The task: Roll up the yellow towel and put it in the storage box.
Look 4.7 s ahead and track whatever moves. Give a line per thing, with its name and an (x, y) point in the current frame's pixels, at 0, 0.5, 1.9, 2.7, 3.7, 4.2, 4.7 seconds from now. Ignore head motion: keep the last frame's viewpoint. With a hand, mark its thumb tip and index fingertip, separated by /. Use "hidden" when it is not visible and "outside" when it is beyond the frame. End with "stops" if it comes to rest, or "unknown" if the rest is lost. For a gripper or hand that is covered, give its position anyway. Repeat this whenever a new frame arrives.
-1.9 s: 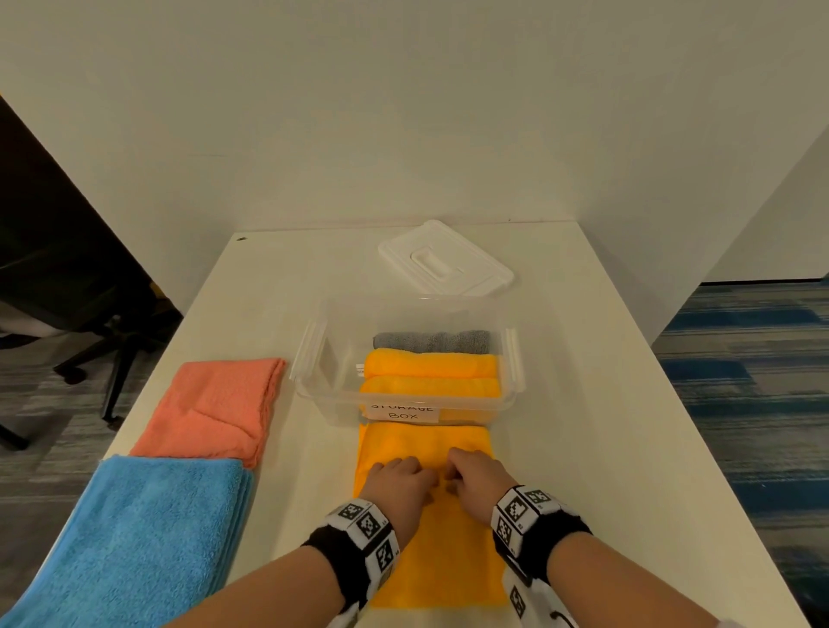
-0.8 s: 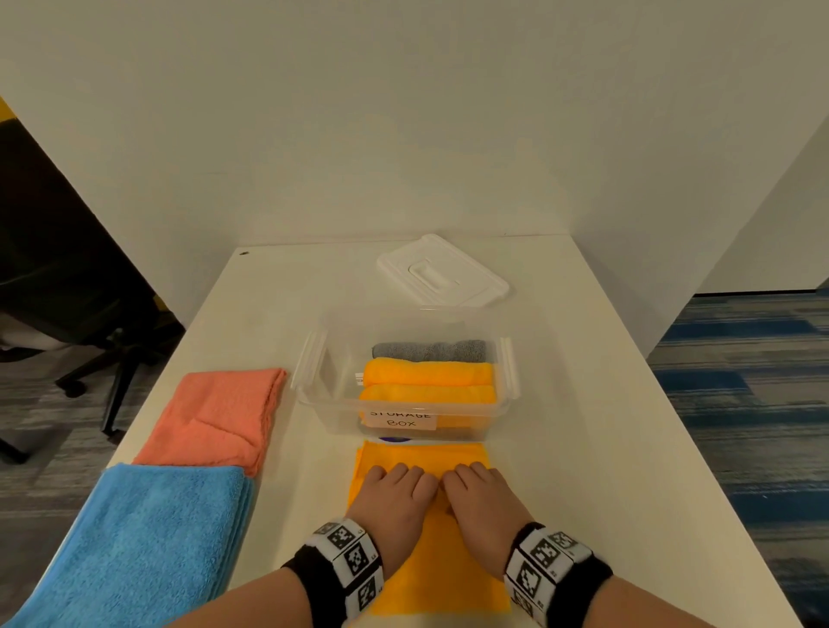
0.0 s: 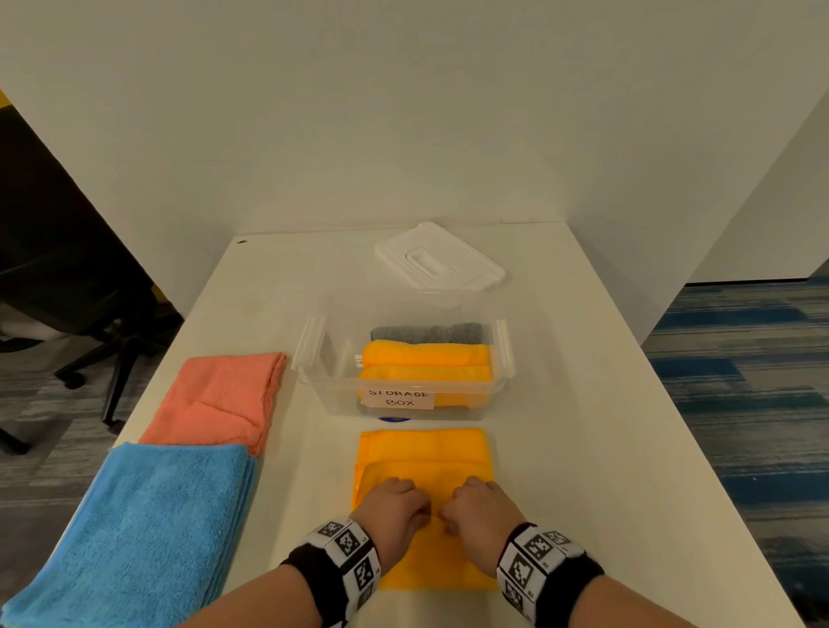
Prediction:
yellow towel: (426, 487) (425, 476) (426, 475) (427, 464) (427, 446) (427, 439) (425, 374)
left hand: (429, 507)/(424, 510) (436, 519)/(431, 500) (427, 497)/(434, 488) (428, 482)/(433, 464) (420, 471)/(420, 460) (420, 457)/(419, 459) (405, 398)/(426, 376)
right hand: (449, 511)/(448, 516) (447, 509)/(444, 499) (449, 527)/(441, 501) (448, 476)/(442, 474) (446, 459)/(434, 451) (441, 447)/(440, 447) (462, 387)/(440, 357)

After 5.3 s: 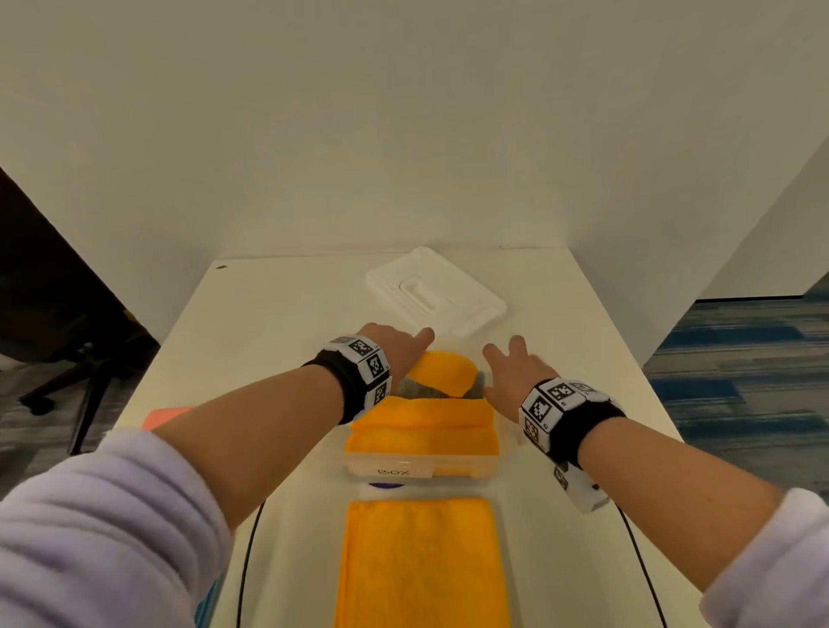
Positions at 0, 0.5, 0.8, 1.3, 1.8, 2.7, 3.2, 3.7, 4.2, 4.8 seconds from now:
yellow towel: (421, 370) (439, 389) (451, 392) (459, 390) (452, 391) (441, 393) (437, 393) (420, 401) stops
yellow towel: (422, 572) (422, 572) (422, 572) (422, 572) (422, 572) (422, 572) (422, 572) (422, 572) (421, 567) (422, 537)
left hand: (394, 362)/(420, 333) (423, 397)/(437, 370) (435, 418)/(445, 386) (462, 495)/(477, 387) (469, 472)/(493, 398) (396, 471)/(420, 391) (398, 468)/(424, 376) (403, 468)/(398, 424) outside outside/(428, 590)
right hand: (496, 383)/(489, 354) (507, 393)/(490, 357) (505, 391)/(490, 358) (507, 392)/(491, 355) (501, 394)/(489, 356) (504, 385)/(489, 354) (505, 381)/(491, 351) (485, 437)/(492, 394) outside outside/(442, 599)

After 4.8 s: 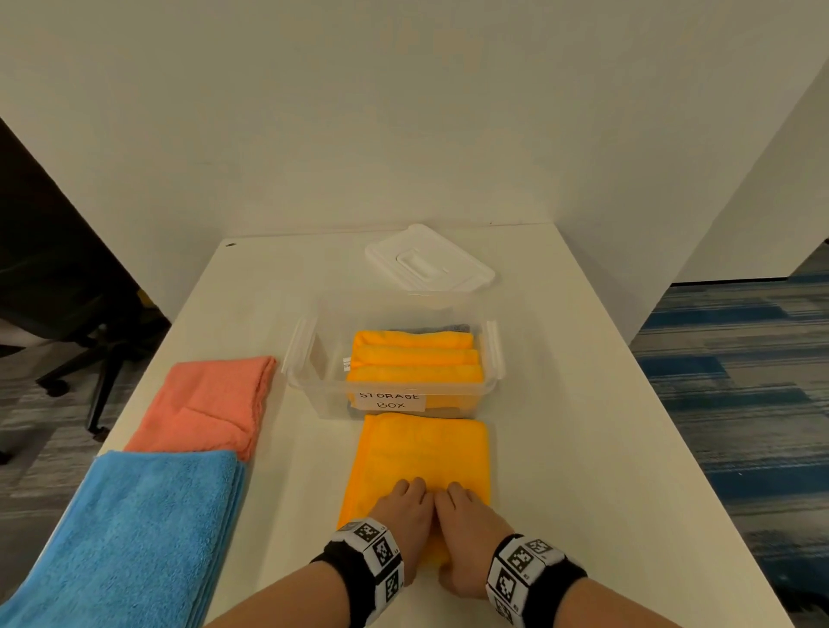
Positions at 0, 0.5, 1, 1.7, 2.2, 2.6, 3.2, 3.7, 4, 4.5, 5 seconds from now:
yellow towel: (418, 475) (418, 467) (417, 473) (417, 474) (418, 473) (417, 472) (415, 466) (417, 468) (418, 468) (419, 466) (417, 458)
left hand: (405, 561)/(423, 505) (410, 515)/(423, 498) (404, 494)/(409, 487) (410, 499)/(389, 504) (408, 497)/(409, 479) (418, 531)/(425, 501) (418, 505)/(422, 491) (415, 493)/(418, 484) (411, 490)/(418, 486) (413, 519)/(427, 493) (420, 491)/(421, 478)
right hand: (443, 561)/(434, 506) (449, 516)/(433, 491) (439, 503)/(439, 496) (434, 500)/(449, 495) (436, 501)/(460, 485) (455, 498)/(457, 491) (432, 516)/(428, 492) (444, 493)/(439, 494) (435, 498)/(439, 492) (438, 496)/(465, 486) (450, 504)/(432, 478)

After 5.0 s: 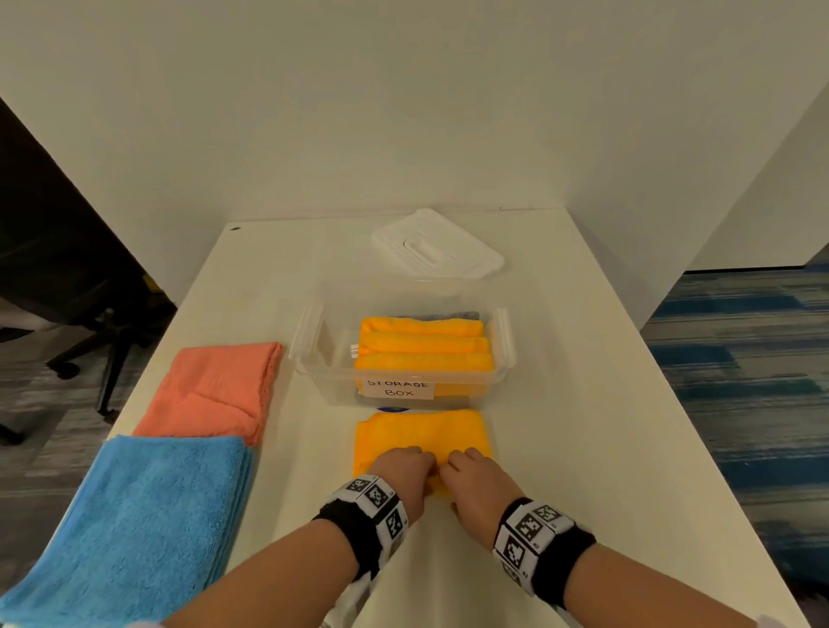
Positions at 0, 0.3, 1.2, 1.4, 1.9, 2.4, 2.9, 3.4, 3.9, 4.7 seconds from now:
yellow towel: (424, 445) (424, 445) (418, 448) (418, 449) (425, 457) (420, 457) (425, 453) (427, 458) (429, 467) (427, 460)
left hand: (428, 478)/(429, 466) (429, 486)/(430, 461) (431, 483)/(441, 459) (423, 486)/(428, 473) (431, 476)/(429, 460) (418, 512)/(420, 485) (421, 467)/(425, 450) (411, 472)/(430, 448) (426, 458)/(430, 448) (417, 454)/(425, 452)
right hand: (458, 493)/(440, 466) (463, 467)/(453, 466) (460, 454)/(457, 468) (465, 446)/(453, 446) (462, 519)/(461, 501) (458, 457)/(449, 457) (468, 529)/(452, 495) (456, 459)/(444, 454) (449, 461)/(444, 457) (445, 462)/(438, 447)

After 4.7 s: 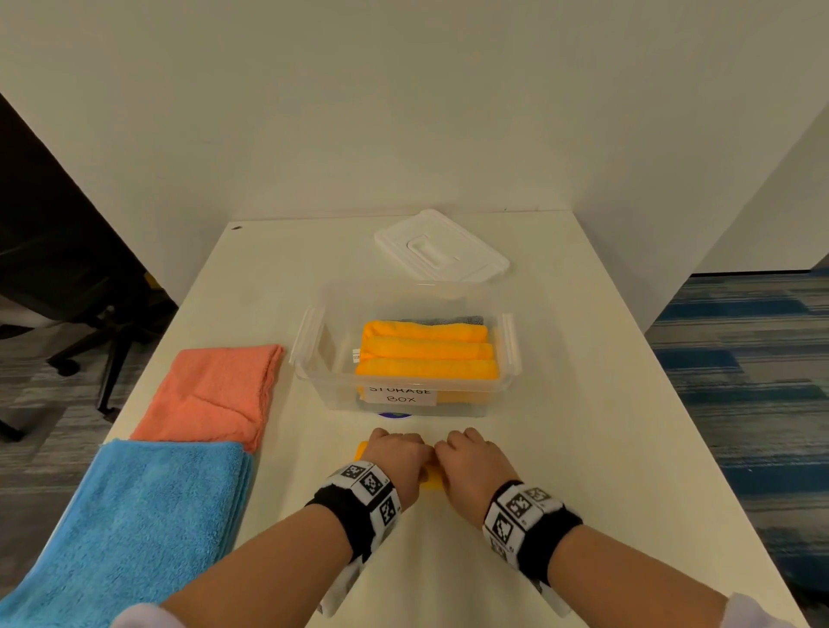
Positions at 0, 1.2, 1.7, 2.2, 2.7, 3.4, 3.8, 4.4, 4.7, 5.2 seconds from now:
yellow towel: (429, 469) (433, 490) (429, 345) (428, 293) (438, 309) stops
left hand: (419, 462)/(427, 460) (416, 495)/(424, 480) (408, 370)/(426, 356) (400, 290)/(411, 281) (416, 303)/(423, 301) (449, 330)/(479, 307) (446, 344)/(481, 318) (404, 363)/(402, 308) (396, 376)/(402, 326) (405, 378)/(402, 333)
right hand: (447, 471)/(441, 455) (471, 506)/(448, 480) (485, 363)/(463, 333) (498, 311)/(492, 283) (494, 323)/(487, 312) (494, 321)/(485, 311) (492, 320)/(484, 318) (497, 322)/(490, 324) stops

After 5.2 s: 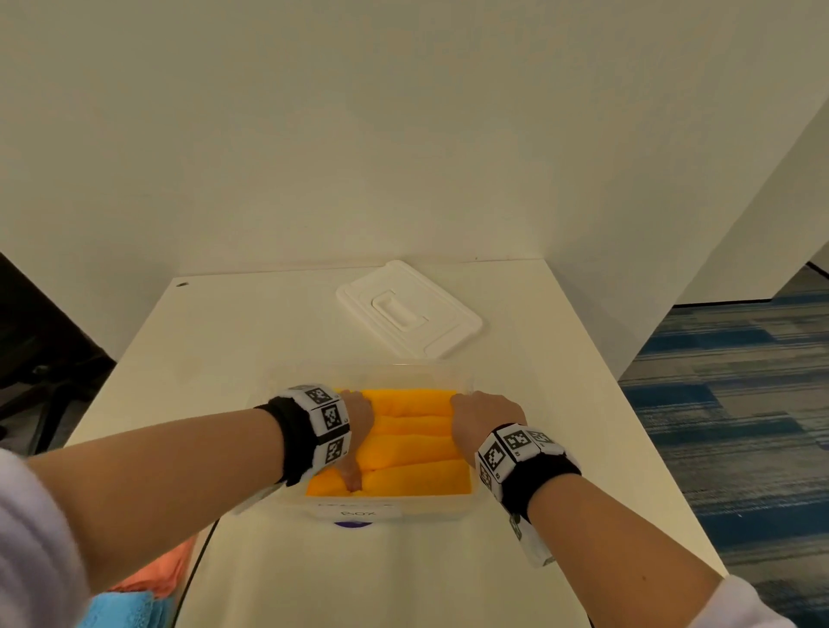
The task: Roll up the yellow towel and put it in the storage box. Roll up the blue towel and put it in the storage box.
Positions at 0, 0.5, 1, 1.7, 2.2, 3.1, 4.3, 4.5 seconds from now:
folded blue towel: (123, 611) (123, 611) (123, 611) (123, 611) (123, 611) (123, 611) outside outside
left hand: (363, 485)/(361, 420) (365, 547)/(379, 456) (383, 505)/(378, 455) (396, 518)/(378, 464) (357, 436)/(328, 388) (363, 460)/(339, 411) outside outside
right hand: (470, 410)/(462, 412) (469, 408)/(461, 406) (402, 516)/(415, 457) (421, 498)/(427, 498) (422, 496)/(416, 475) (420, 493)/(410, 462) outside outside/(365, 603)

